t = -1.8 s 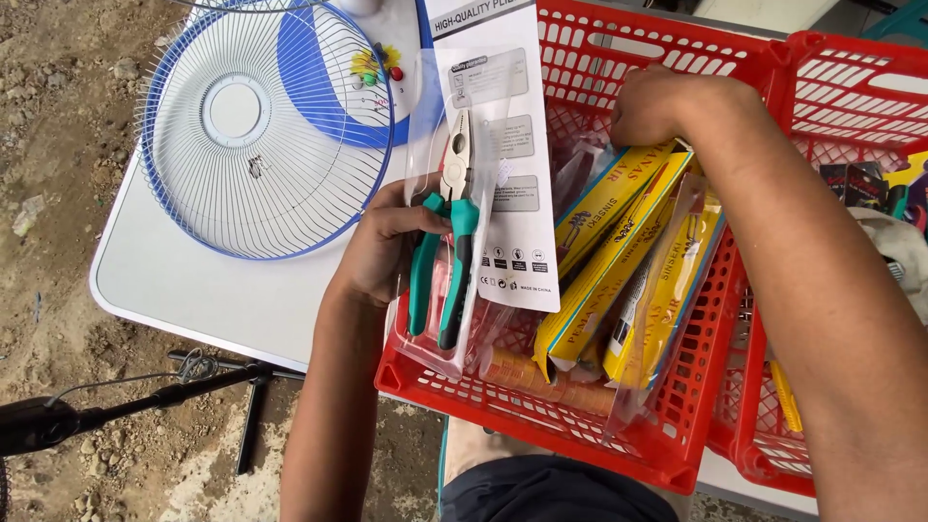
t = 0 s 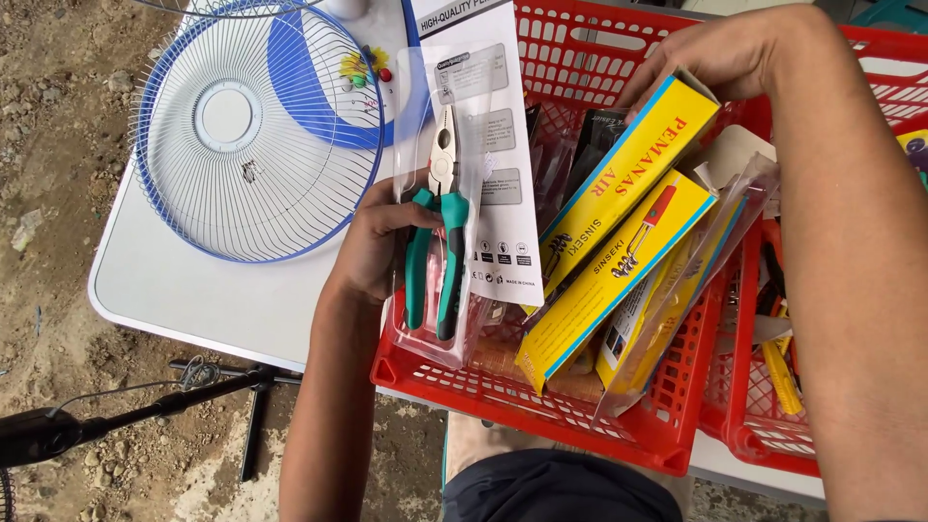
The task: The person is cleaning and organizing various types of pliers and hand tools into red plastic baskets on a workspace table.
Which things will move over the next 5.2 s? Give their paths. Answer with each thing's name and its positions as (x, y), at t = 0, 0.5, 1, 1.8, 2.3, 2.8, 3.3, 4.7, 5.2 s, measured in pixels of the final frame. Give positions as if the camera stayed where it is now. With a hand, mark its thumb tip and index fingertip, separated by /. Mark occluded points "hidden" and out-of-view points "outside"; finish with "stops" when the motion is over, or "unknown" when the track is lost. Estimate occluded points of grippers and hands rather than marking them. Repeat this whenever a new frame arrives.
teal-handled pliers in clear blister: (438, 225) (438, 228) (437, 226) (450, 236) (449, 289) (448, 269) (482, 232) (467, 206) (486, 218)
white High-Quality Pliers card: (486, 152) (486, 148) (490, 150) (511, 167) (506, 212) (489, 201) (538, 181) (516, 149) (529, 172)
green and white AIWO pliers card: (597, 142) (648, 138) (705, 134) (671, 241) (643, 238) (661, 262) (713, 204) (726, 132) (864, 52)
empty clear plastic blister: hidden hidden (703, 163) (685, 271) (671, 270) (696, 291) (779, 267) (716, 316) (696, 375)
yellow Sinseki water heater box: (626, 181) (614, 184) (599, 187) stops
yellow Sinseki water heater box: (616, 276) (571, 347) stops
yellow water heater in clear pack: (674, 297) (700, 333) stops
left hand: (440, 225)/(443, 187) (440, 227)/(456, 178) (439, 229)/(451, 186) (452, 238)/(462, 202) (456, 265)/(519, 225) (460, 236)/(520, 198) (486, 224)/(512, 192) (468, 206)/(462, 183) (491, 215)/(480, 175)

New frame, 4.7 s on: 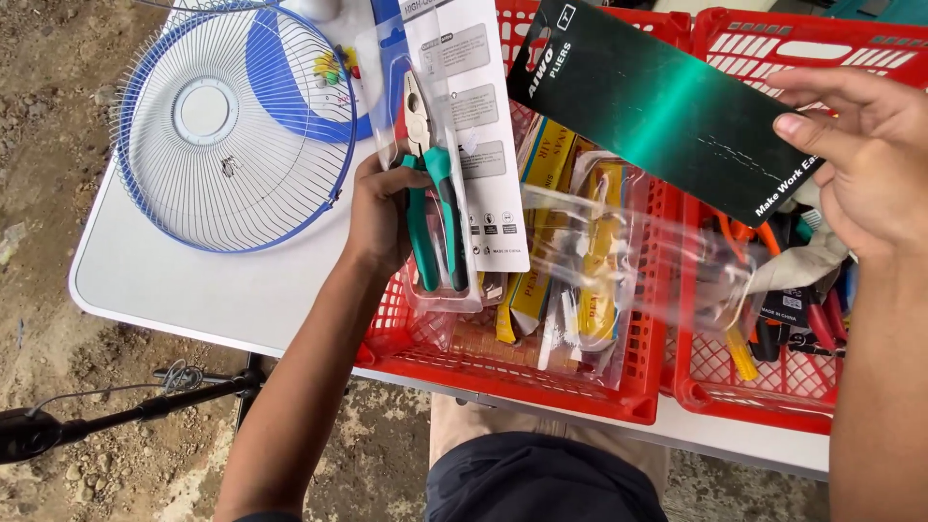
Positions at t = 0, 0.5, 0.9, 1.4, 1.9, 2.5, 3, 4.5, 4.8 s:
teal-handled pliers in clear blister: (428, 186) (447, 198) (491, 221) (534, 253) (521, 246) (525, 293) (520, 290) (525, 280) (522, 221)
white High-Quality Pliers card: (471, 130) (485, 153) (522, 153) (556, 132) stops
green and white AIWO pliers card: (664, 113) (770, 32) (673, 57) (816, 65) (741, 87) (575, 146) (562, 140) (524, 119) (586, 106)
empty clear plastic blister: (638, 261) (625, 308) stops
left hand: (428, 185)/(422, 165) (451, 194)/(440, 158) (496, 217)/(495, 160) (545, 238)/(583, 163) (540, 178)/(564, 159) (522, 150)/(503, 133) (530, 150)/(499, 126) (573, 184)/(513, 107) (534, 137)/(517, 108)
right hand: (772, 124)/(779, 78) (797, 125)/(806, 53) (646, 187)/(687, 107) (711, 149)/(713, 145) (666, 190)/(688, 174) (584, 232)/(631, 119) (574, 230)/(617, 111) (578, 238)/(563, 209) (625, 164)/(632, 164)

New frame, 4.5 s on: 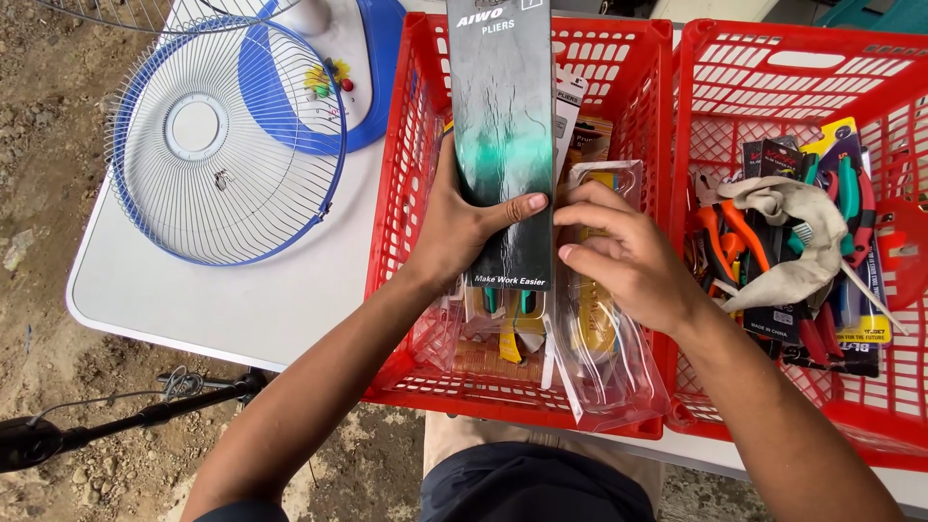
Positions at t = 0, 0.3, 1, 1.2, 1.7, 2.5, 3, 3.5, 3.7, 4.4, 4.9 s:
teal-handled pliers in clear blister: (508, 299) (505, 238) (493, 292) (509, 241) (510, 250) hidden hidden hidden hidden (458, 339) (518, 284)
green and white AIWO pliers card: (505, 138) (568, 122) (527, 159) (564, 142) (558, 152) (526, 160) (510, 162) (527, 189) (529, 192) (537, 206) (705, 104)
left hand: (553, 203)/(495, 124) (513, 157)/(500, 124) (535, 186)/(529, 143) (533, 176)/(522, 130) (502, 198)/(502, 120) (529, 202)/(497, 115) (543, 196)/(503, 134) (559, 226)/(510, 148) (563, 227)/(509, 150) (568, 231)/(535, 188) (561, 239)/(553, 182)
right hand: (562, 255)/(547, 226) (609, 181)/(616, 180) (543, 230)/(589, 154) (565, 209)/(590, 165) (564, 204)/(602, 146) (536, 214)/(587, 173) (554, 229)/(562, 169) (538, 279)/(568, 224) (543, 269)/(569, 227) (564, 230)/(572, 208) (793, 82)/(785, 70)

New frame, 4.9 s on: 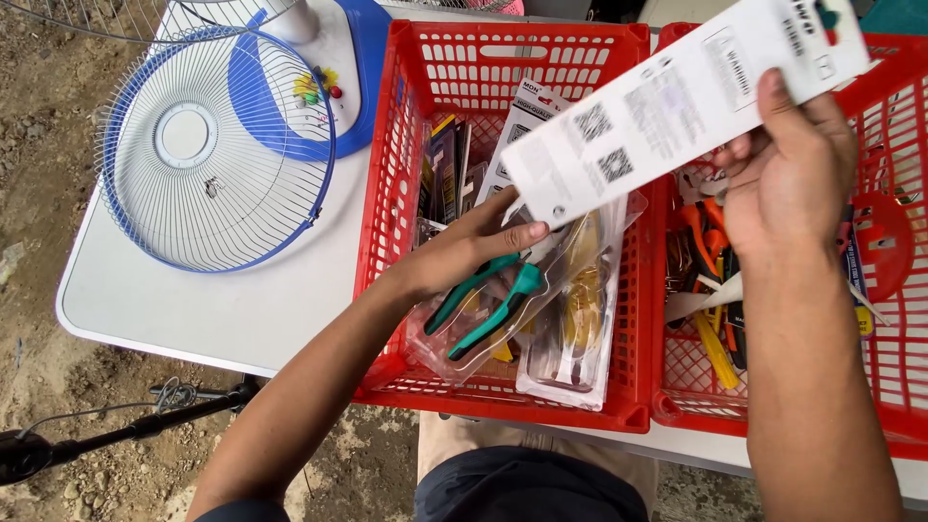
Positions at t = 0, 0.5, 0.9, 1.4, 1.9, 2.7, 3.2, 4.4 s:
teal-handled pliers in clear blister: (505, 283) (500, 283) (502, 281) (497, 288) (489, 298) (489, 292) (512, 268) (480, 282)
green and white AIWO pliers card: (682, 104) (735, 103) (757, 99) (702, 125) (643, 147) (669, 138) (759, 117) (555, 177)
left hand: (544, 237)/(538, 183) (548, 273)/(547, 214) (531, 223)/(532, 194) (530, 221)/(551, 204) (524, 215)/(546, 201) (528, 219)/(546, 201) (540, 200)/(530, 196) (549, 155)/(559, 178)
right hand: (762, 81)/(756, 70) (827, 57)/(820, 38) (847, 61)/(848, 35) (784, 75)/(782, 49) (706, 104)/(706, 78) (740, 98)/(746, 73) (857, 72)/(857, 53) (650, 142)/(660, 117)

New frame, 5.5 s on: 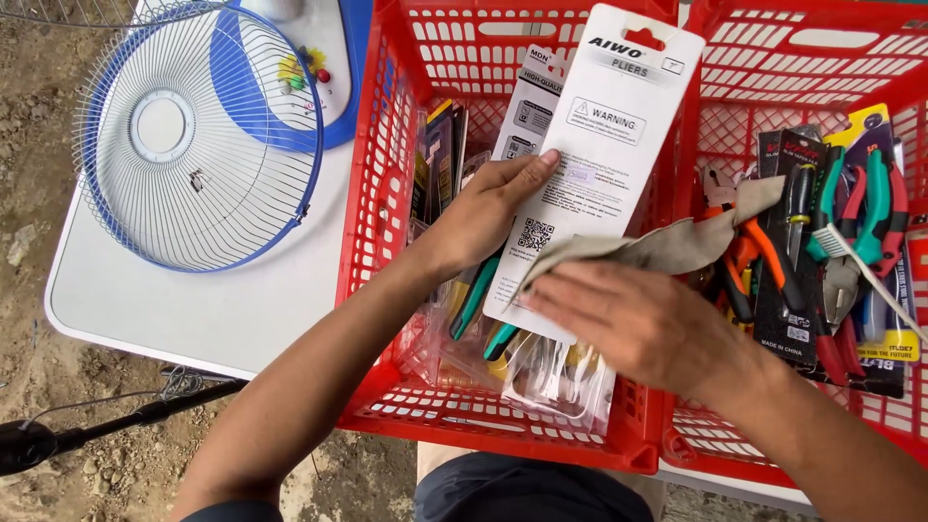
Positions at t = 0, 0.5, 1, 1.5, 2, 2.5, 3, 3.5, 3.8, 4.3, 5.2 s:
teal-handled pliers in clear blister: (478, 302) (477, 296) (487, 267) (482, 278) (521, 219) (506, 239) (501, 274) (498, 298) (501, 328) (494, 337) (498, 282)
green and white AIWO pliers card: (592, 174) (585, 203) (562, 152) (537, 151) (683, 53) (550, 112) (572, 149) (591, 192) (619, 242) (616, 272) (590, 165)
beige cleaning cloth: (652, 246) (634, 157) (638, 216) (658, 247) (765, 214) (764, 186) (614, 203) (601, 251) (645, 162) (618, 186) (662, 197)
left hand: (550, 161)/(580, 162) (574, 201)/(592, 196) (537, 149)/(559, 151) (518, 132)/(542, 142) (508, 110)/(554, 113) (531, 129)/(519, 159) (550, 155)/(549, 180) (578, 209)/(574, 232) (605, 264)/(585, 270) (601, 295)/(554, 289) (568, 170)/(561, 173)
right hand: (563, 290)/(534, 284) (630, 178)/(621, 144) (563, 262)/(545, 248) (567, 312)/(530, 271) (745, 162)/(807, 199) (760, 181)/(750, 169) (633, 230)/(604, 210) (616, 265)/(600, 245) (640, 195)/(639, 169) (630, 196)/(628, 174) (670, 197)/(666, 156)

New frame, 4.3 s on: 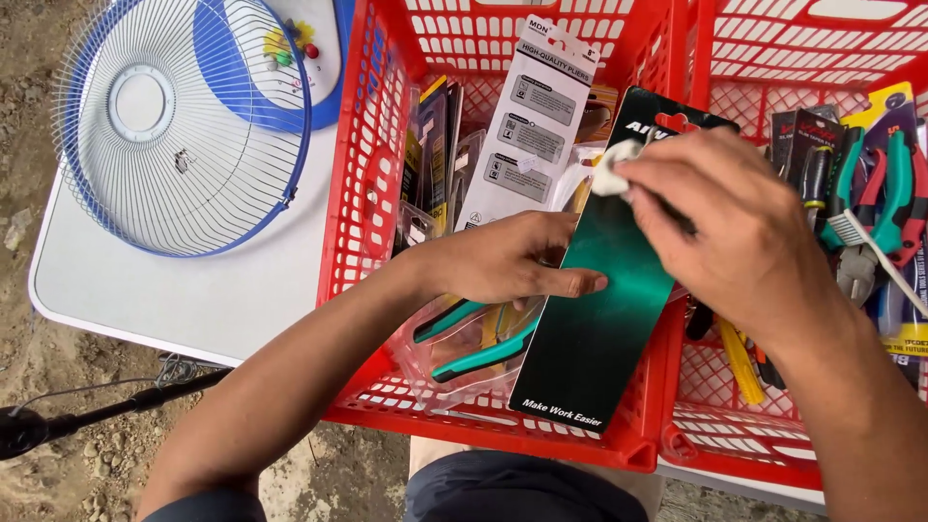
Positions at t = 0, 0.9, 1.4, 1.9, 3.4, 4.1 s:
teal-handled pliers in clear blister: (486, 331) (491, 273) (544, 295) (544, 309) (472, 286) (522, 282)
green and white AIWO pliers card: (616, 264) (590, 147) (580, 152) (595, 155) (530, 140) (499, 116)
beige cleaning cloth: (621, 171) (668, 184) (576, 201) (571, 206) (622, 242) (578, 279)
left hand: (600, 288)/(551, 281) (567, 152)/(559, 156) (559, 131)/(610, 133) (542, 205)/(543, 212) (499, 90)/(540, 95) (450, 63)/(501, 69)
right hand: (634, 182)/(631, 158) (676, 183)/(673, 139) (580, 228)/(590, 193) (585, 222)/(585, 198) (553, 252)/(536, 244) (594, 276)/(571, 279)

